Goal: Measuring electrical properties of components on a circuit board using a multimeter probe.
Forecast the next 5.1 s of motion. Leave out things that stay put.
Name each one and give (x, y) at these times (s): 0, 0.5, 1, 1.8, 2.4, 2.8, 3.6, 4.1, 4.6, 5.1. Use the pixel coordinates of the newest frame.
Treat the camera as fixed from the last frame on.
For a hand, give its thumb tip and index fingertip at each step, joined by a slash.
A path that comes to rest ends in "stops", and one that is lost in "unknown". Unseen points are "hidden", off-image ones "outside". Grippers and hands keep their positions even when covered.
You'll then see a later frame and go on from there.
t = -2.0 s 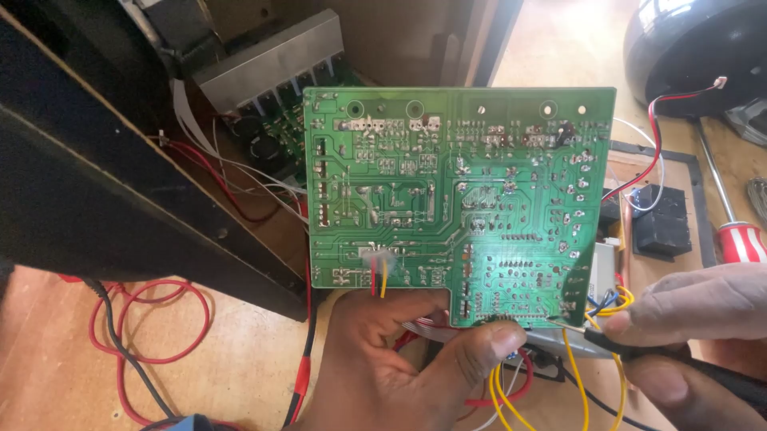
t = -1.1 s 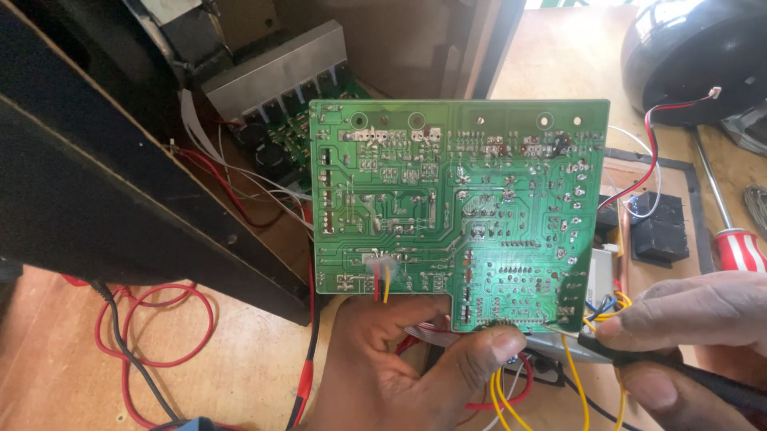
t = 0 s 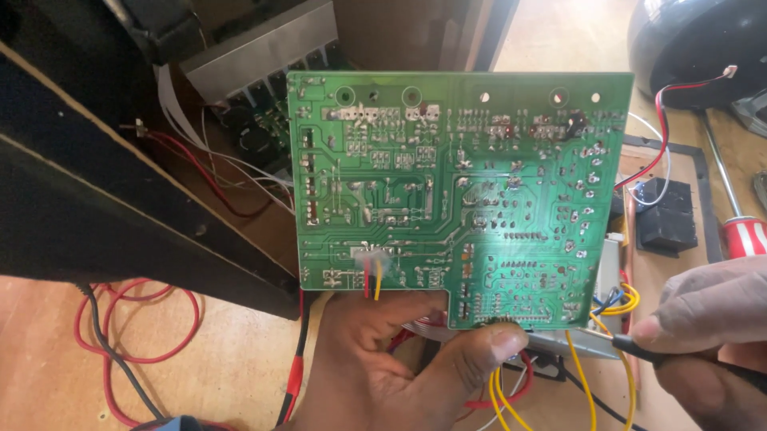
green circuit board: (455, 192) (455, 193) (484, 175) (456, 167) (463, 173) (454, 176) (451, 175) (452, 173) (446, 169) (449, 164)
black multimeter probe: (683, 358) (681, 352) (665, 327) (652, 333) (664, 342) (649, 336) (649, 337) (651, 334) (665, 343) (659, 347)
left hand: (512, 329)/(499, 369) (511, 328)/(531, 314) (518, 323)/(476, 369) (506, 313)/(509, 324) (513, 318)/(439, 378) (505, 317)/(501, 335) (504, 325)/(494, 348) (497, 332)/(444, 296) (502, 322)/(452, 342) (499, 322)/(432, 288)
right hand: (662, 346)/(637, 321) (674, 353)/(649, 310) (645, 362)/(637, 291) (648, 355)/(628, 297) (657, 363)/(635, 302) (643, 361)/(622, 299) (647, 362)/(623, 299) (657, 356)/(631, 294) (668, 345)/(646, 296) (650, 365)/(638, 311)

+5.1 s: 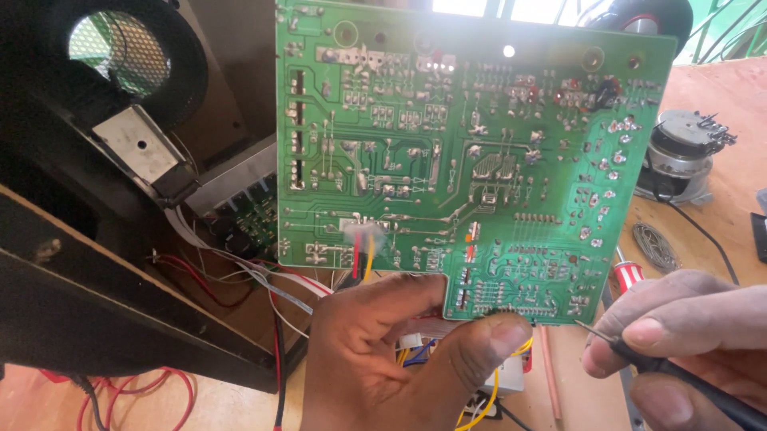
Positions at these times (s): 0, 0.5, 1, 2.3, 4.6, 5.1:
green circuit board: (464, 158) (465, 164) (466, 180) (462, 185) (475, 193) (453, 179)
black multimeter probe: (671, 370) (674, 362) (669, 358) (666, 358) (675, 384) (647, 363)
left hand: (506, 333)/(433, 289) (507, 331)/(435, 294) (504, 332)/(434, 301) (503, 340)/(428, 304) (546, 359)/(485, 376) (500, 338)/(419, 299)
right hand: (660, 388)/(651, 331) (671, 375)/(659, 327) (663, 373)/(652, 317) (662, 373)/(647, 321) (630, 400)/(656, 336) (622, 376)/(633, 322)

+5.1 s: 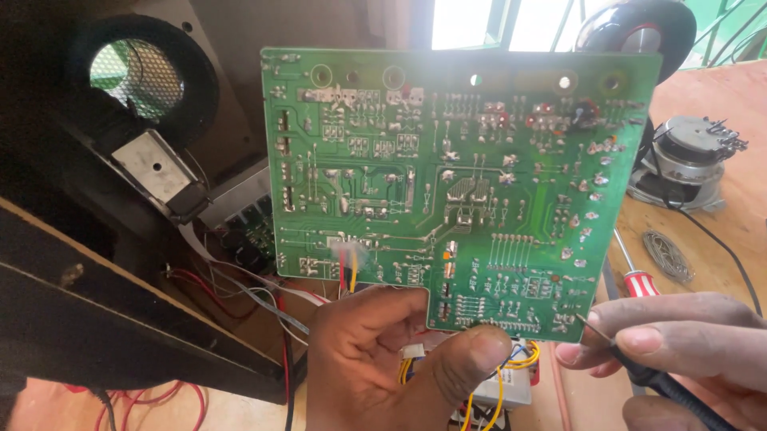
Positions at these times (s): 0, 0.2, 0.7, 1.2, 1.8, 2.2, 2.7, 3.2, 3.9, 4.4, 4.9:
green circuit board: (451, 186) (455, 185) (448, 191) (457, 200) (458, 188) (440, 183) (476, 195) (477, 184) (470, 182) (470, 201) (455, 186)
black multimeter probe: (657, 383) (656, 384) (660, 391) (654, 405) (660, 389) (660, 389) (697, 421) (704, 415) (713, 406) (693, 413) (698, 405)
left hand: (488, 346)/(417, 302) (488, 341)/(419, 300) (480, 347)/(428, 307) (485, 335)/(489, 328) (492, 335)/(497, 325) (475, 330)/(483, 308) (490, 335)/(491, 321) (507, 338)/(499, 319) (497, 345)/(504, 321) (498, 347)/(495, 327) (495, 342)/(504, 318)
right hand: (631, 394)/(640, 339) (633, 396)/(644, 337) (640, 408)/(649, 341) (636, 414)/(649, 350) (642, 402)/(652, 334) (642, 421)/(656, 336) outside/(630, 379) unknown

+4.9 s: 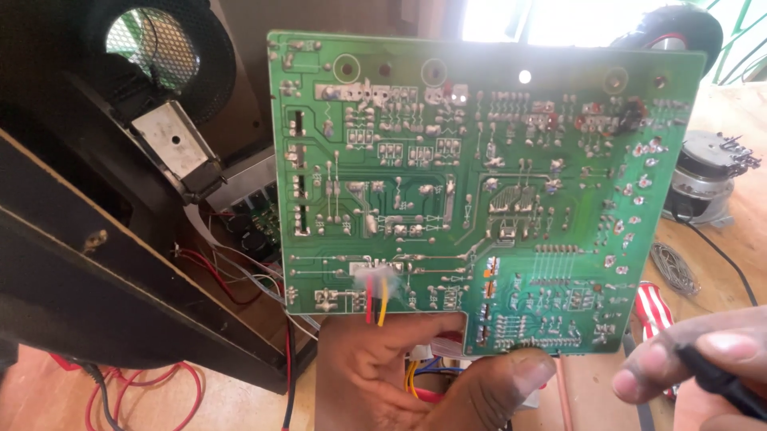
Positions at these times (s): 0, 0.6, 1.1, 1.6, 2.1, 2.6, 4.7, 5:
green circuit board: (477, 194) (471, 191) (468, 195) (471, 198) (472, 203) (467, 201) (464, 199) (460, 207)
black multimeter probe: (699, 386) (708, 376) (702, 379) (703, 381) (698, 385) (698, 380) hidden (678, 387)
left hand: (547, 360)/(540, 329) (559, 373)/(547, 369) (544, 376)/(522, 339) (547, 378)/(543, 347) (544, 374)/(533, 344) (539, 381)/(525, 342) (515, 363)/(444, 326) (513, 367)/(484, 354)

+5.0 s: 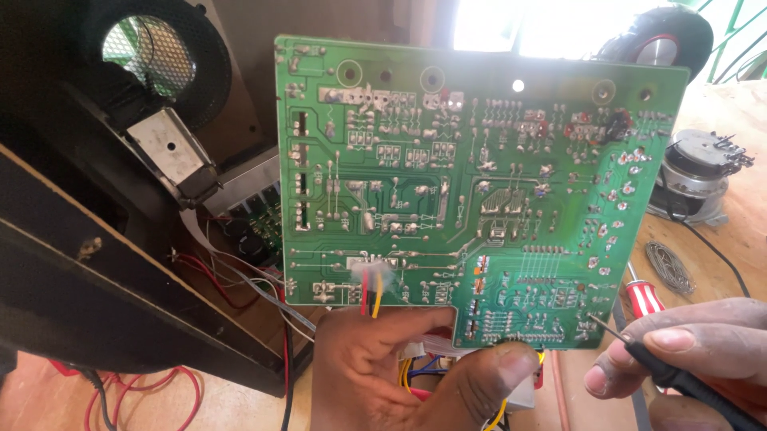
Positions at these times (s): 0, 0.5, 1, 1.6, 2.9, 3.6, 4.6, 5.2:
green circuit board: (470, 194) (469, 194) (467, 195) (467, 194) (445, 192) (457, 202) (482, 191) (475, 199)
black multimeter probe: (676, 378) (674, 377) (686, 376) (682, 391) (659, 360) (660, 359) (689, 361) (682, 374)
left hand: (519, 350)/(489, 340) (520, 349)/(492, 334) (526, 346)/(515, 347) (530, 349)/(535, 334) (519, 352)/(484, 344) (520, 324)/(513, 306) (516, 316)/(505, 295) (558, 271)/(546, 268)
right hand: (675, 423)/(659, 328) (654, 410)/(661, 332) (670, 403)/(675, 324) (667, 419)/(662, 341) (632, 388)/(646, 309) (634, 389)/(641, 306) (665, 396)/(666, 310) (658, 417)/(652, 326)

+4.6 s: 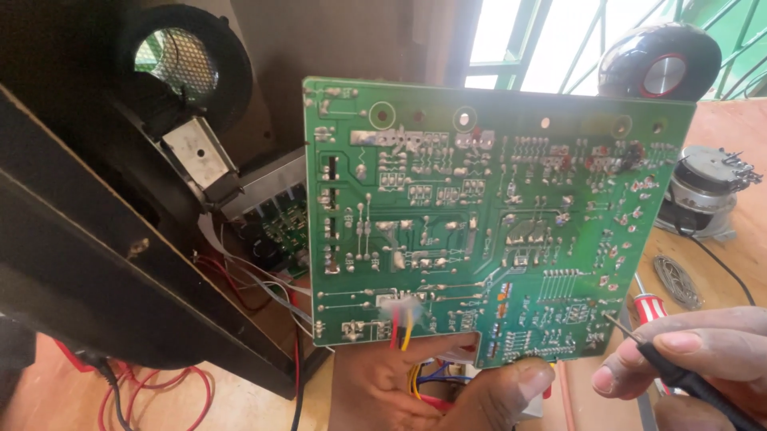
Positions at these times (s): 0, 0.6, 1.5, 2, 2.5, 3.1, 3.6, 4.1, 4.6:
green circuit board: (485, 225) (485, 243) (487, 239) (483, 241) (488, 231) (498, 227) stops
black multimeter probe: (683, 377) (675, 388) (675, 384) (668, 386) (682, 369) (682, 366) (682, 363) (681, 363) (668, 358)
left hand: (532, 365)/(514, 334) (585, 332)/(564, 317) (589, 325)/(576, 315) (590, 332)/(580, 320) (559, 367)/(556, 351) (541, 365)/(542, 346) (537, 374)/(520, 357) (541, 378)/(524, 346) (583, 352)/(557, 337)
right hand: (660, 409)/(662, 329) (652, 428)/(647, 343) (641, 430)/(632, 337) (638, 429)/(628, 337) (659, 393)/(650, 303) (666, 396)/(657, 312) (662, 317)/(654, 392) (666, 316)/(637, 371) (664, 309)/(625, 345)

